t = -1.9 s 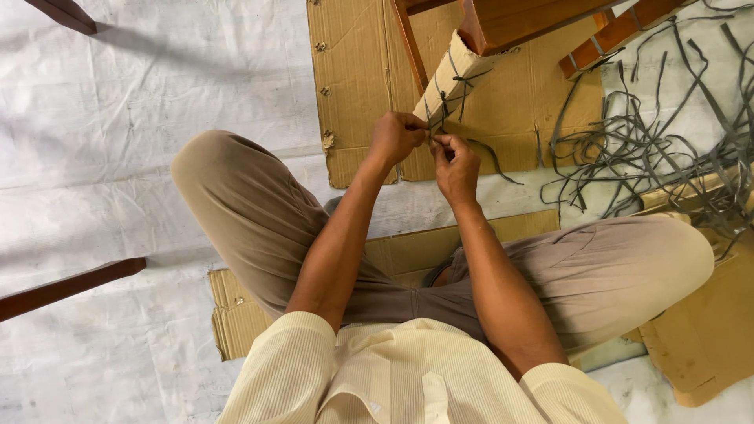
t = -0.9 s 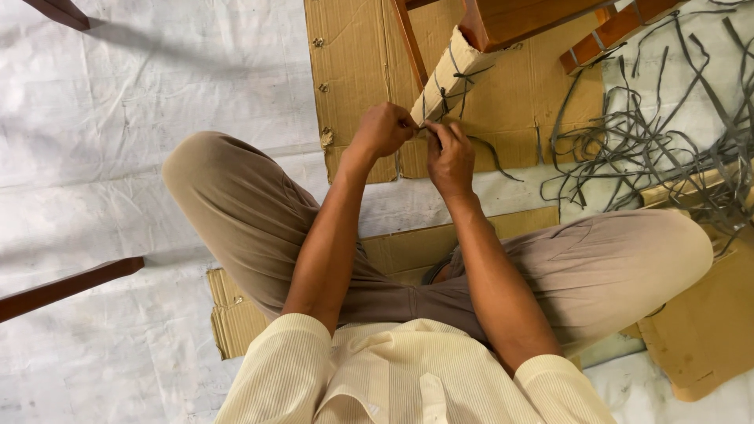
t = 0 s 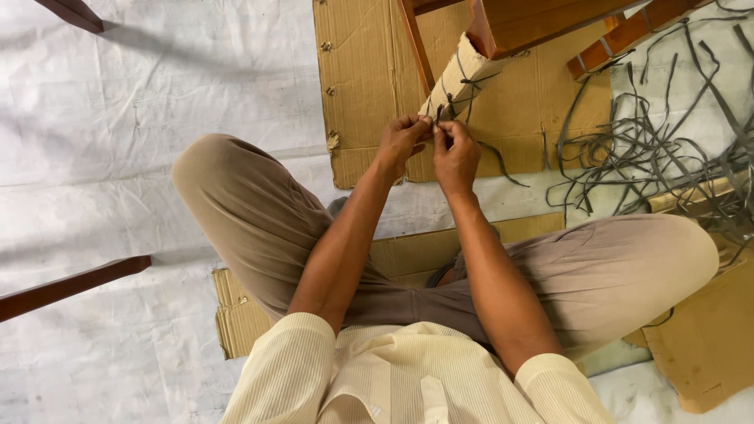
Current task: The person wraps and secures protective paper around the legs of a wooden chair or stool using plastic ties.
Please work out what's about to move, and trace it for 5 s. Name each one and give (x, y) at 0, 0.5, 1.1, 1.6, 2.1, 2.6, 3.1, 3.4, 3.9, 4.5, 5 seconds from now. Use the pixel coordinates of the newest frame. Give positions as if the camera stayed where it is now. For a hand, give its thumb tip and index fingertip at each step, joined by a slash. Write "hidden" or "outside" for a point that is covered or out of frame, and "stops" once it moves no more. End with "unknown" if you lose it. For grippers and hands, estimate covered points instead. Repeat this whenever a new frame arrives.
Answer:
right hand: (436, 126)/(439, 125) (437, 127)/(438, 125) (445, 130)/(451, 128) (457, 124)/(464, 126) (457, 127)/(456, 121) (442, 138)/(439, 130) (439, 131)/(436, 119) (436, 131)/(438, 120) (437, 128)/(442, 122) stops

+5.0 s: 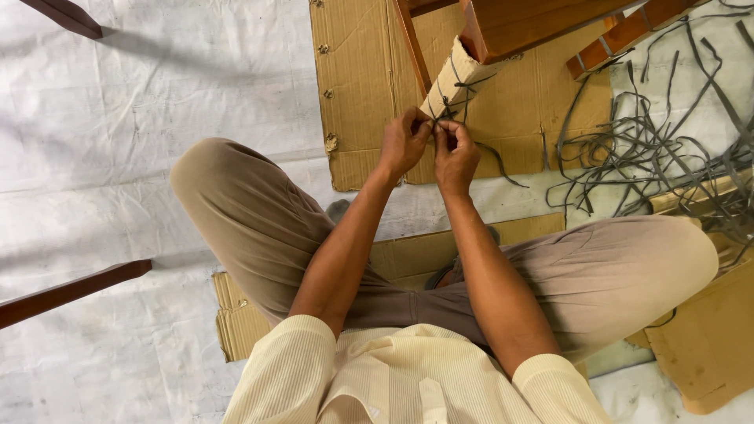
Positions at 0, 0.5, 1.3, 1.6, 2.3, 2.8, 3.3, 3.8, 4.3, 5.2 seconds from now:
dark grey plastic tie: (500, 159) (500, 159) (500, 159) (500, 159) (500, 159) (500, 159) (500, 159) (500, 159) (514, 147) (456, 159)
left hand: (428, 121)/(426, 121) (430, 122)/(426, 122) (430, 123)/(429, 118) (427, 120)/(428, 117) (428, 126)/(425, 129) (431, 124)/(429, 129) (434, 126)/(430, 126) (433, 125)/(423, 124) (442, 159)/(430, 155) (435, 155)/(438, 160)
right hand: (439, 126)/(441, 124) (435, 130)/(438, 125) (437, 130)/(436, 124) (436, 132)/(438, 130) (431, 141)/(436, 144) (427, 146)/(433, 151) (430, 149)/(432, 151) (460, 164)/(466, 158) (485, 168)/(496, 161) (445, 169)/(440, 176)

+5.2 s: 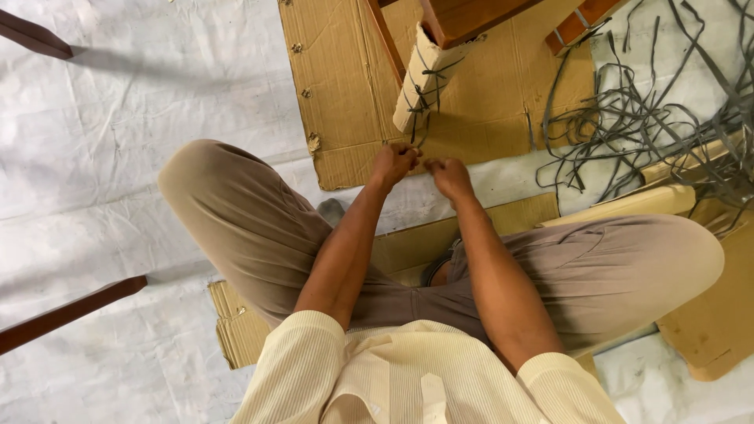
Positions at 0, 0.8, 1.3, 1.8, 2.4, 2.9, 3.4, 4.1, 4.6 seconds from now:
dark grey plastic tie: (423, 158) (427, 150) (413, 127) (400, 84) (385, 70) (389, 85) (403, 118) (402, 146) (399, 149)
left hand: (415, 150)/(419, 154) (389, 125)/(387, 127) (394, 92)/(400, 85) (392, 92)/(389, 67) (396, 94)/(390, 72) (383, 93)/(389, 96) (381, 113)/(385, 118) (404, 135)/(401, 138) (404, 136)/(403, 142)
right hand: (427, 163)/(423, 170) (442, 140)/(436, 140) (450, 100)/(445, 100) (446, 83)/(447, 86) (447, 75)/(446, 79) (450, 83)/(448, 86) (448, 111)/(445, 119) (411, 148)/(408, 153) (406, 154)/(397, 156)

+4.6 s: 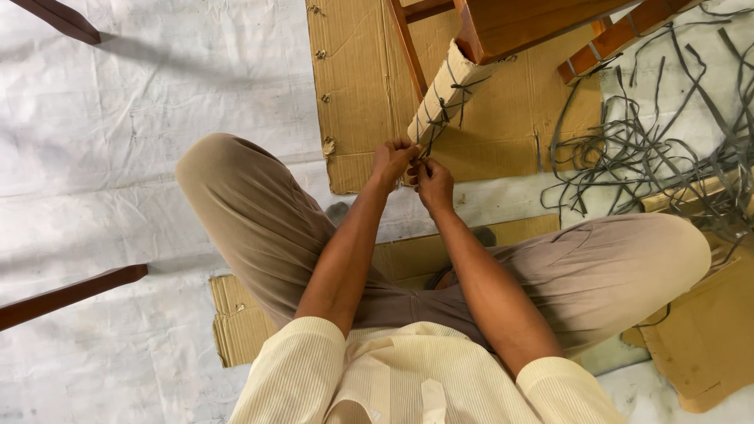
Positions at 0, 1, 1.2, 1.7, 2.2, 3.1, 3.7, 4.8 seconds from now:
left hand: (418, 145)/(416, 151) (422, 151)/(418, 155) (421, 150)/(422, 154) (416, 157)/(419, 151) (413, 156)/(412, 151) (402, 127)/(415, 136) (417, 143)/(418, 142) (407, 137)/(403, 138)
right hand: (419, 162)/(411, 163) (425, 144)/(420, 144) (425, 140)/(427, 134) (425, 141)/(428, 137) (425, 143)/(426, 137) (423, 144)/(424, 143) (424, 144)/(426, 142) (436, 143)/(443, 145)

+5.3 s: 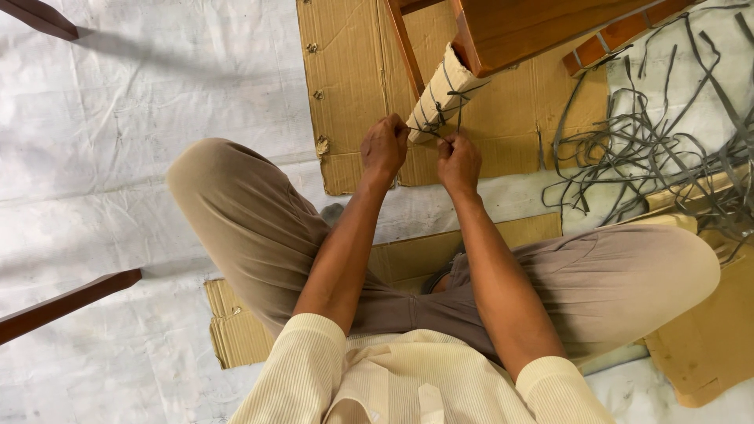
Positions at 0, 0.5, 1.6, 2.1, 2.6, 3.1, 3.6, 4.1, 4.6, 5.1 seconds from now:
left hand: (407, 129)/(402, 130) (406, 138)/(417, 128) (423, 146)/(419, 144) (418, 132)/(416, 134) (415, 132)/(414, 134) (417, 132)/(416, 136) (415, 134)/(412, 136) (416, 141)/(418, 134) (417, 138)/(415, 134) (414, 132)/(413, 129)
right hand: (440, 139)/(446, 141) (430, 147)/(430, 148) (427, 142)/(427, 134) (425, 140)/(427, 135) (424, 139)/(425, 136) (426, 137)/(429, 136) (423, 140)/(424, 136) (423, 141)/(424, 137) (422, 144)/(423, 138) (426, 144)/(429, 143)

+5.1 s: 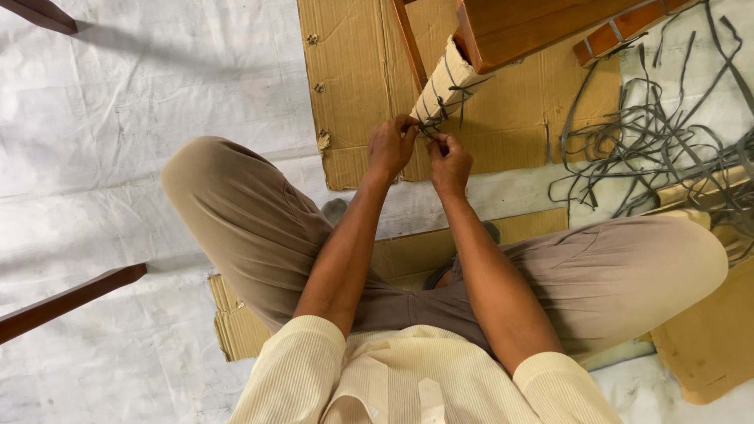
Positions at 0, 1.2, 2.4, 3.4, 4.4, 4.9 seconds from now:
dark grey plastic tie: (550, 190) (550, 190) (550, 190) (558, 190) (455, 160) (474, 130)
left hand: (416, 126)/(416, 122) (422, 133)/(418, 134) (475, 181)/(469, 179) (487, 192)/(484, 190) (433, 148)/(438, 154) (407, 119)/(408, 120)
right hand: (428, 138)/(432, 137) (421, 145)/(426, 150) (483, 171)/(487, 169) (532, 180)/(533, 176) (477, 169)/(476, 176) (506, 131)/(506, 135)

